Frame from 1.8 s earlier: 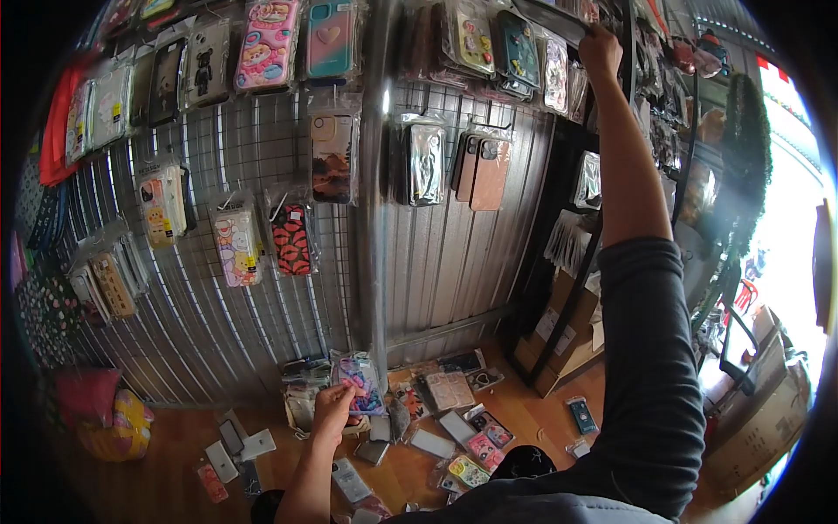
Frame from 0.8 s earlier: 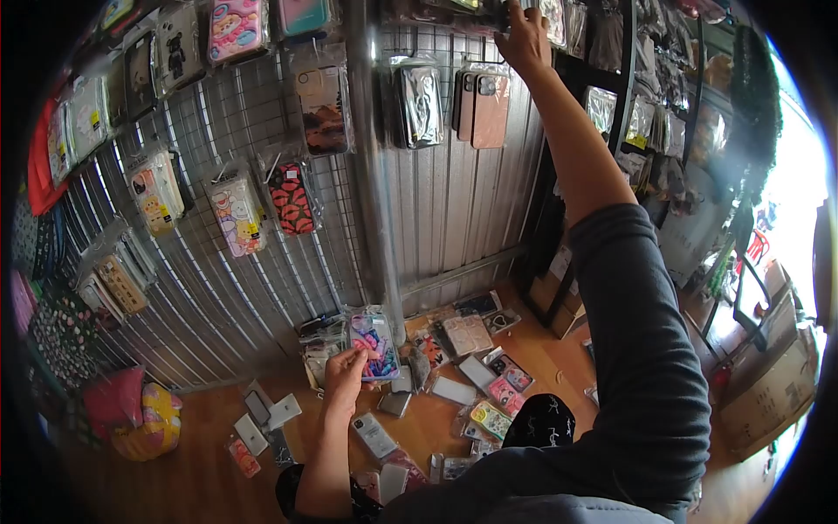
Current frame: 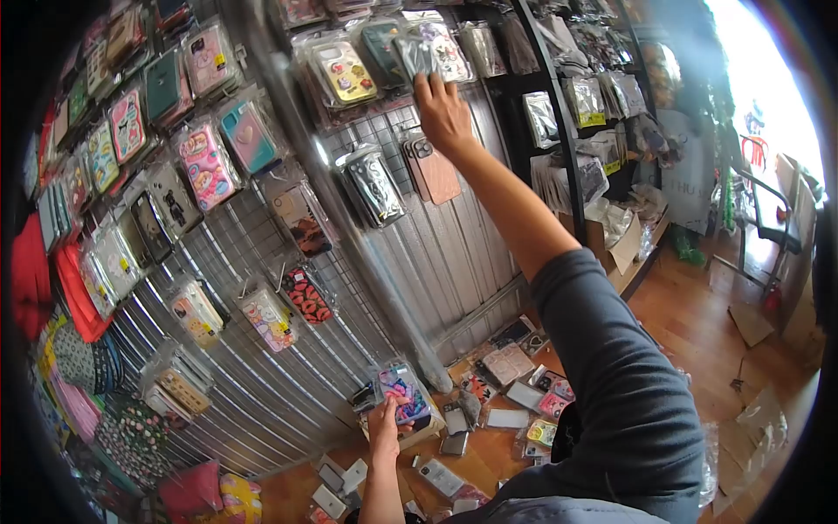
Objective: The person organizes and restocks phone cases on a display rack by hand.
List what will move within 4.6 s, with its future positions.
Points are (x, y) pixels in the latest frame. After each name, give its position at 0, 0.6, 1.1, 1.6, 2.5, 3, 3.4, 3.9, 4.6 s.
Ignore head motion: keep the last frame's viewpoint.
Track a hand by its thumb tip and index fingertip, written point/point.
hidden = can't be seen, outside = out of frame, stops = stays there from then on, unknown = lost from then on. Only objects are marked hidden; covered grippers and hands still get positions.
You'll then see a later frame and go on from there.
stack of bagged phone cases with a pink and blue patterned case: (403, 392) (408, 364) (424, 403) (450, 411) (485, 414) (538, 383) (561, 373) (551, 382) (559, 380)
bagged black phone case with bear outline: (418, 58) (417, 384) (433, 427) (442, 425) (481, 419) (533, 387) (557, 379) (547, 388) (556, 388)
bagged white phone case: hidden (661, 383) (661, 383) (657, 377) (652, 368) (529, 391) stops
left hand: (392, 399)/(405, 400) (424, 403)/(430, 392) (417, 418)/(425, 413) (444, 429)/(441, 424) (487, 417)/(475, 422) (537, 387)/(530, 394) (559, 380)/(555, 381) (551, 391)/(547, 393) (560, 388)/(552, 392)
right hand: (425, 99)/(423, 76) (450, 423)/(432, 406) (485, 479)/(481, 464) (666, 383)/(666, 380) (652, 386)/(668, 377) (666, 393)/(687, 389) (665, 392)/(686, 388) (664, 393)/(684, 387) (646, 353)/(658, 340)

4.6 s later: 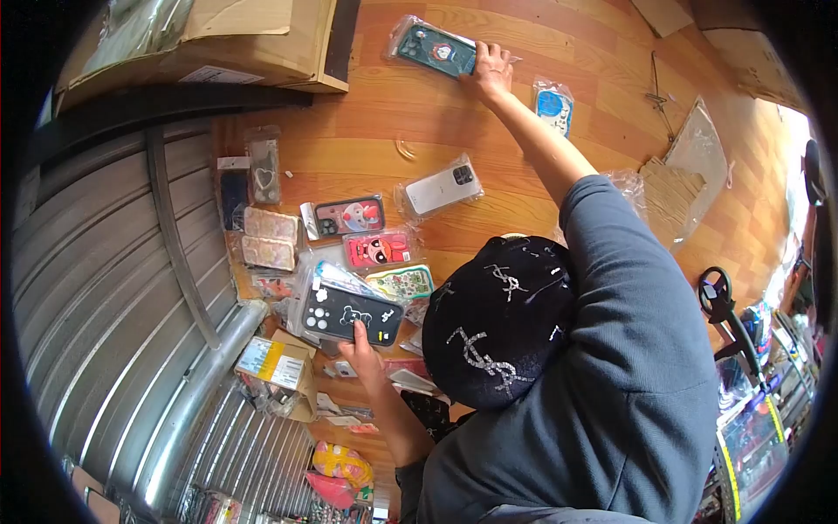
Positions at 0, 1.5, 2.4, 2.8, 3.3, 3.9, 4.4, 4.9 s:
stack of bagged phone cases with a pink and blue patterned case: (343, 291) (243, 460) outside outside outside outside (341, 495) (343, 499)
bagged black phone case with bear outline: (351, 316) (260, 462) (279, 523) outside hidden hidden hidden hidden
bagged dark teal phone case with round cartoon figure: (436, 50) (441, 118) (293, 170) (218, 298) (226, 522) (284, 523) (351, 487) (353, 493)
left hand: (357, 322)/(352, 318) (270, 466)/(260, 454) outside/(282, 516) outside/(275, 522) outside/(248, 519) outside (354, 493)/(350, 490) (357, 503)/(344, 493)
right hand: (464, 77)/(479, 43) (462, 160)/(479, 113) (356, 216)/(335, 146) (275, 323)/(221, 290) outside unknown

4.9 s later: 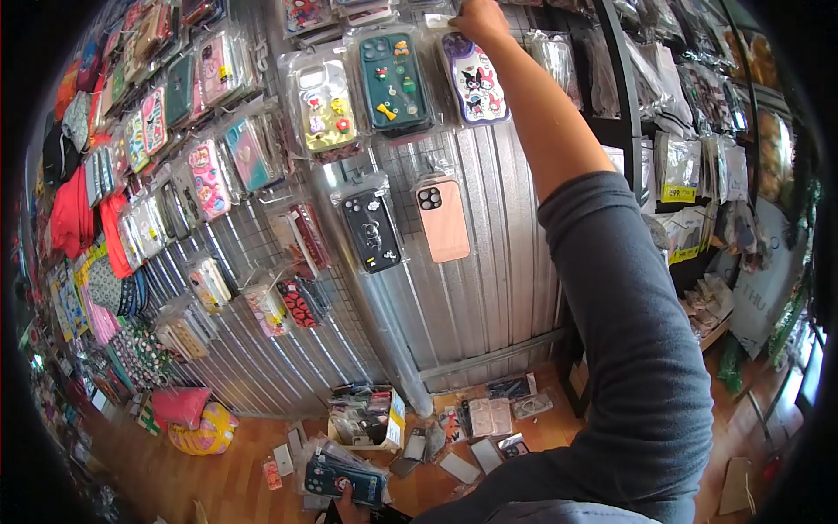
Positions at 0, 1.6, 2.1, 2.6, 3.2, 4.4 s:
stack of bagged phone cases with a pink and blue patterned case: (342, 472) hidden hidden (357, 460) (358, 461) (365, 456)
bagged dark teal phone case with round cartoon figure: (344, 481) hidden hidden (357, 469) (356, 470) (364, 464)
bundle of bagged cases with purple and white cartoon case in front: (475, 76) hidden hidden (544, 55) (564, 71) (549, 69)

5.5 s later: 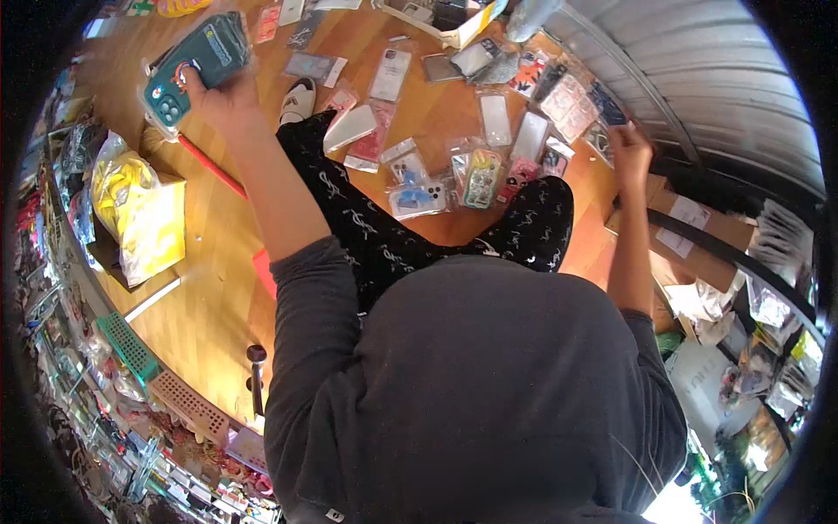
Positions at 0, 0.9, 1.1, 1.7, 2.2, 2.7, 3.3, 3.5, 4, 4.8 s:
stack of bagged phone cases with a pink and blue patterned case: (196, 63) (213, 82) (210, 71) outside outside outside outside (348, 0) (372, 5) (387, 7)
bagged dark teal phone case with round cartoon figure: (194, 71) (211, 90) (208, 76) outside outside outside outside (347, 5) (369, 8) (383, 11)
metal display hook: hidden hidden hidden (540, 16) (806, 241) (673, 329) hidden hidden hidden hidden
left hand: (187, 70)/(193, 49) (198, 90)/(203, 82) (197, 75)/(199, 69) outside outside outside outside (347, 1)/outside (370, 9)/(375, 7) (387, 17)/(400, 15)
right hand: (613, 131)/(614, 129) (397, 50)/(399, 44) (393, 69)/(389, 64) (588, 42)/(569, 32) (779, 201)/(785, 191) (679, 298)/(656, 299) unknown

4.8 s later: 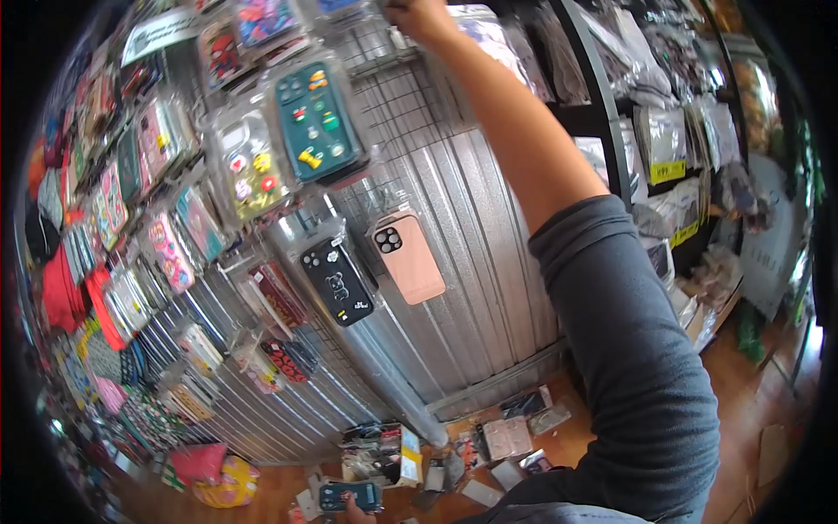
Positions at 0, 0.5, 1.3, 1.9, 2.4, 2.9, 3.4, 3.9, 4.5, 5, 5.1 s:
stack of bagged phone cases with a pink and blue patterned case: (348, 494) (350, 517) (344, 516) (342, 514) (345, 520) outside outside outside outside stops
bagged dark teal phone case with round cartoon figure: (348, 496) (350, 520) (345, 522) (342, 521) outside outside outside outside outside stops
metal display hook: (392, 29) (409, 25) (377, 45) (373, 59) (361, 53) (361, 53) (361, 53) (361, 53) (361, 53) hidden hidden
bunch of bagged cases with teal charm-decorated case in front: (316, 121) (316, 121) (316, 121) (316, 121) (316, 121) (315, 118) (321, 112) (369, 27) (448, 66) (424, 92) (417, 87)
left hand: (352, 499)/(358, 493) (353, 522)/(363, 516) outside/(357, 523) (336, 523)/(352, 520) outside outside outside outside outside stops
right hand: (388, 12)/(392, 15) (406, 35)/(403, 33) (369, 19)/(371, 21) (375, 46)/(377, 42) (363, 77)/(377, 80) (318, 123)/(348, 105) (324, 103)/(332, 105) outside (463, 61)/(468, 50) (440, 93)/(449, 68) (436, 89)/(444, 64)

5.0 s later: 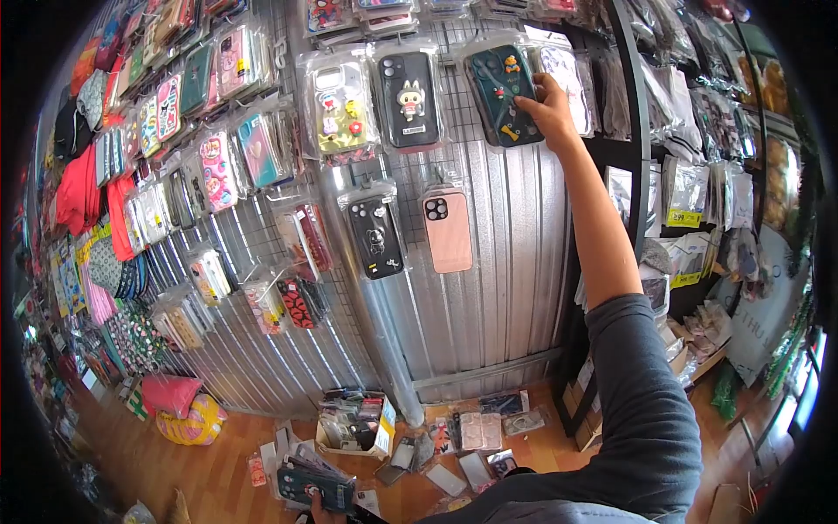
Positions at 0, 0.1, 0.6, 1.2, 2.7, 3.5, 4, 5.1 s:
stack of bagged phone cases with a pink and blue patterned case: (316, 479) (315, 479) (314, 479) (313, 482) (317, 481) (331, 474) (342, 472) (339, 480)
bagged dark teal phone case with round cartoon figure: (314, 489) (314, 488) (312, 489) (314, 491) (315, 489) (331, 481) (345, 481) (341, 491)
bunch of bagged cases with teal charm-decorated case in front: (504, 94) (500, 89) (492, 83) (495, 87) (493, 101) (493, 100) (481, 99) (485, 112)
left hand: (313, 491)/(325, 485) (313, 491)/(325, 485) (310, 494)/(320, 484) (311, 495)/(319, 480) (310, 491)/(325, 486) (329, 485)/(338, 488) (352, 486)/(343, 478) (347, 494)/(335, 483)
right hand: (517, 99)/(527, 81) (515, 95)/(524, 76) (502, 83)/(509, 70) (504, 87)/(510, 76) (504, 107)/(506, 90) (502, 106)/(508, 92) (503, 128)/(509, 110) (502, 133)/(511, 109)

